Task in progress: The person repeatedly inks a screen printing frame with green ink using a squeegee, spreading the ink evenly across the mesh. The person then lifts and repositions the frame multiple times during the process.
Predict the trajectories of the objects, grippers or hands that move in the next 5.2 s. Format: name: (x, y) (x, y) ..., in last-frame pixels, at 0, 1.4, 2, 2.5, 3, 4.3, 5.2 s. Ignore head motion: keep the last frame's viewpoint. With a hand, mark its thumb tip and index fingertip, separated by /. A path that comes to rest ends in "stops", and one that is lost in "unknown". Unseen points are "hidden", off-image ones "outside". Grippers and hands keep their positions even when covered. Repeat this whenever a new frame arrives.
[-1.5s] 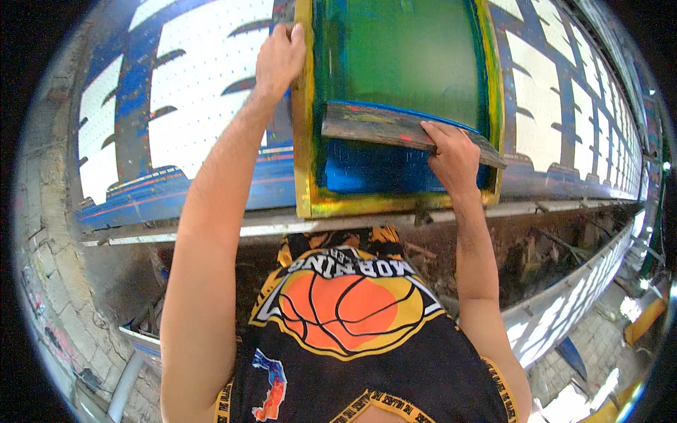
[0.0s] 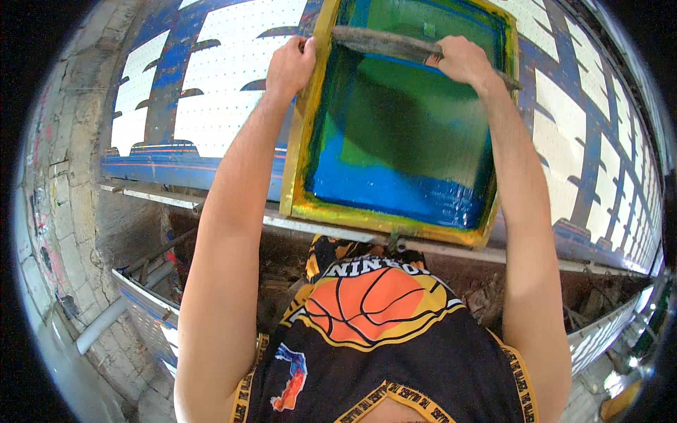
yellow screen printing frame with green mesh: (407, 109) (525, 146) (539, 170) (538, 170) (536, 157) (540, 149) (534, 156)
paint-stained flat squeegee: (423, 52) (508, 224) (531, 237) (529, 227) (533, 230) (551, 87) (552, 83)
left hand: (313, 39)/(305, 42) (469, 53)/(447, 37) (491, 84)/(474, 68) (483, 86)/(466, 69) (500, 101)/(487, 80) (499, 94)/(486, 93) (497, 92)/(485, 92)
right hand: (432, 60)/(439, 55) (517, 225)/(519, 213) (536, 236)/(536, 226) (535, 231)/(534, 224) (547, 239)/(544, 223) (556, 94)/(555, 88) (555, 90)/(558, 84)

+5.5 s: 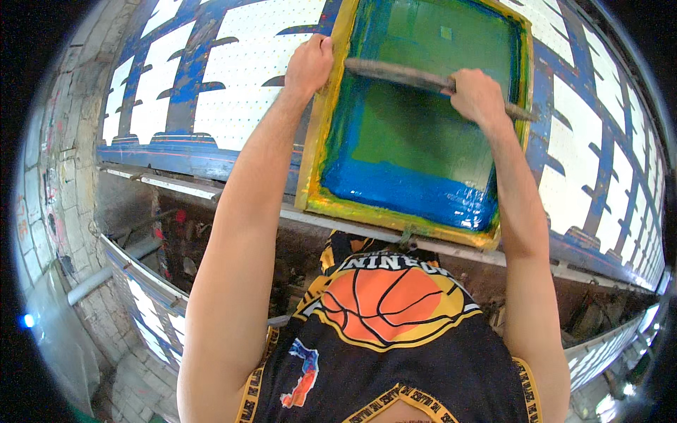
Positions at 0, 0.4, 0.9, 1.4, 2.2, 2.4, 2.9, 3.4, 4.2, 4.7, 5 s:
yellow screen printing frame with green mesh: (421, 106) (428, 93) (428, 97) (414, 100) (436, 98) (443, 98) (560, 153) (562, 167) (546, 156) (557, 163) (558, 165)
paint-stained flat squeegee: (439, 84) (413, 192) (408, 204) (412, 227) (396, 221) (402, 221) (528, 248) (532, 253) (547, 251) (549, 249) (547, 242)
left hand: (328, 38)/(323, 43) (340, 37)/(329, 35) (338, 38)/(324, 33) (320, 39)/(310, 38) (303, 44)/(295, 43) (311, 34)/(302, 32) (486, 70)/(467, 59) (505, 88)/(487, 76) (513, 94)/(497, 83) (523, 100)/(513, 93) (524, 102)/(516, 96)
right hand: (451, 92)/(454, 87) (436, 204)/(427, 186) (431, 218)/(422, 198) (472, 233)/(470, 219) (492, 203)/(506, 189) (507, 202)/(520, 187) (577, 229)/(583, 218) (579, 234)/(584, 223) (553, 259)/(554, 246) (559, 261)/(559, 243) (557, 254)/(557, 236)

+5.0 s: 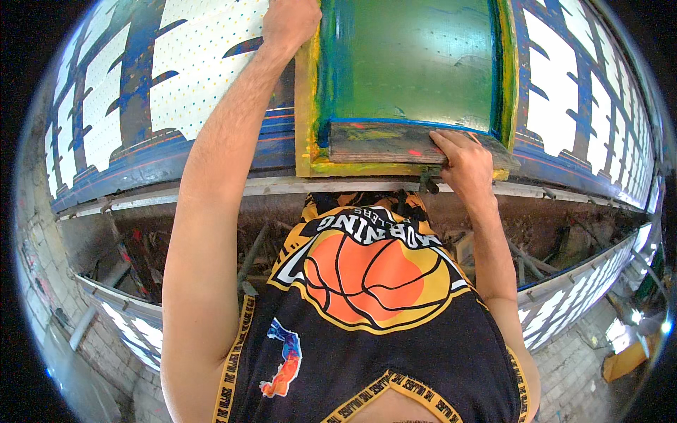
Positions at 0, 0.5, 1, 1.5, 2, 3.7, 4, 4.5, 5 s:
yellow screen printing frame with green mesh: (410, 42) (410, 42) (409, 43) (405, 37) (404, 39) (401, 46) (424, 38) (426, 40) (495, 56)
paint-stained flat squeegee: (421, 145) (423, 145) (420, 37) outside outside (432, 172) (409, 163) (419, 168) (478, 167)
left hand: outside outside outside outside/(289, 3) (294, 0)/(286, 4) (291, 2)/(276, 3) (282, 3)/(271, 3) (275, 6)/(263, 8) outside
right hand: (449, 158)/(434, 132) (449, 155)/(437, 132) (444, 52)/(432, 32) outside outside (482, 166)/(493, 138) (492, 115)/(503, 105) (498, 121)/(505, 104) (550, 123)/(551, 112)

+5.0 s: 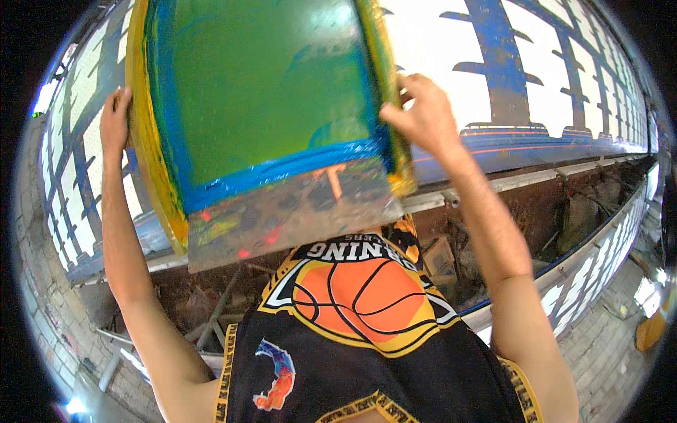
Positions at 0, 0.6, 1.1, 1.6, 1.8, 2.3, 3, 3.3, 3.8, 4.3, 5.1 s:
yellow screen printing frame with green mesh: (270, 74) (403, 97) (388, 91) (364, 85) (369, 83) (374, 72) (371, 56) (370, 54) (367, 54) (373, 69) (377, 65)
paint-stained flat squeegee: (291, 211) (416, 172) (401, 179) (376, 185) (409, 176) (406, 160) (395, 106) (373, 10) outside outside (404, 151)
left hand: (127, 91)/(123, 90) (244, 22)/(223, 23) (233, 44)/(215, 45) (246, 45)/(226, 44) (246, 42)/(233, 46) (259, 37)/(247, 40) (261, 34)/(255, 42) (256, 39)/(254, 48) (250, 44)/(249, 54) (251, 40)/(248, 51) (263, 35)/(248, 37)
right hand: (384, 106)/(393, 86) (498, 103)/(499, 87) (471, 106)/(477, 83) (441, 175)/(436, 146) (426, 191)/(406, 174) (441, 162)/(418, 144) (424, 110)/(407, 92) (391, 13)/(382, 7) outside outside (428, 157)/(417, 146)

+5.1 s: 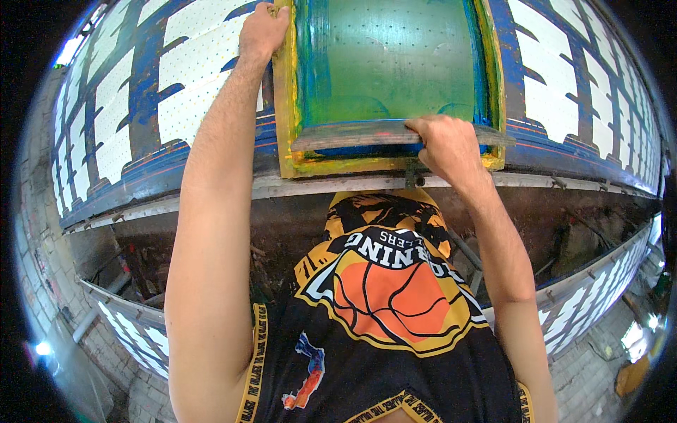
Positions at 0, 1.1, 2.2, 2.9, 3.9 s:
yellow screen printing frame with green mesh: (391, 51) (397, 44) (543, 73) (546, 80) (526, 83)
paint-stained flat squeegee: (402, 134) (397, 166) (544, 167) (545, 171) (553, 171)
left hand: (283, 7)/(269, 8) (260, 20)/(251, 23) (461, 8)/(440, 1) (473, 23)/(456, 12) (485, 20)/(465, 13)
right hand: (426, 143)/(416, 131) (480, 123)/(490, 101) (578, 139)/(581, 127) (576, 146)/(578, 132) (560, 184)/(556, 166)

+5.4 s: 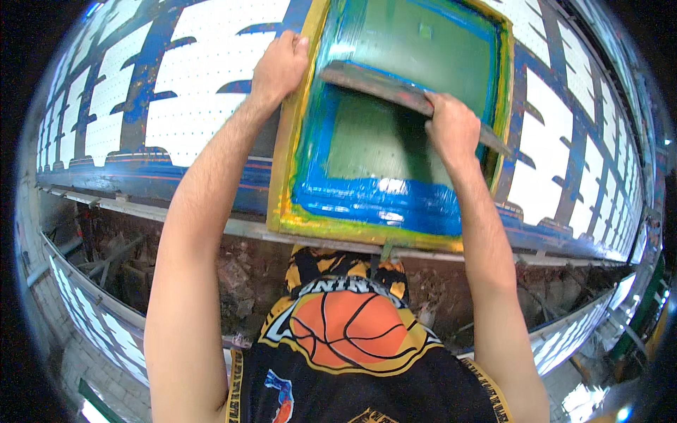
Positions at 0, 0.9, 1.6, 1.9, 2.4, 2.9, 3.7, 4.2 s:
yellow screen printing frame with green mesh: (400, 111) (396, 104) (396, 112) (400, 104) (398, 107) (418, 106) (419, 99) (528, 160)
paint-stained flat squeegee: (418, 100) outside (400, 149) (388, 203) (383, 226) (383, 229) (378, 239) (505, 242)
left hand: (303, 39)/(296, 40) (295, 41)/(286, 44) (300, 40)/(294, 37) (301, 31)/(295, 34) (297, 29)/(286, 32) (281, 33)/(271, 34) (261, 33)/(259, 38) (456, 55)/(436, 45)
right hand: (436, 124)/(429, 103) outside (430, 161)/(417, 144) (413, 210)/(404, 193) (408, 240)/(397, 216) (477, 202)/(489, 184) (489, 211)/(506, 181) (554, 217)/(560, 198)

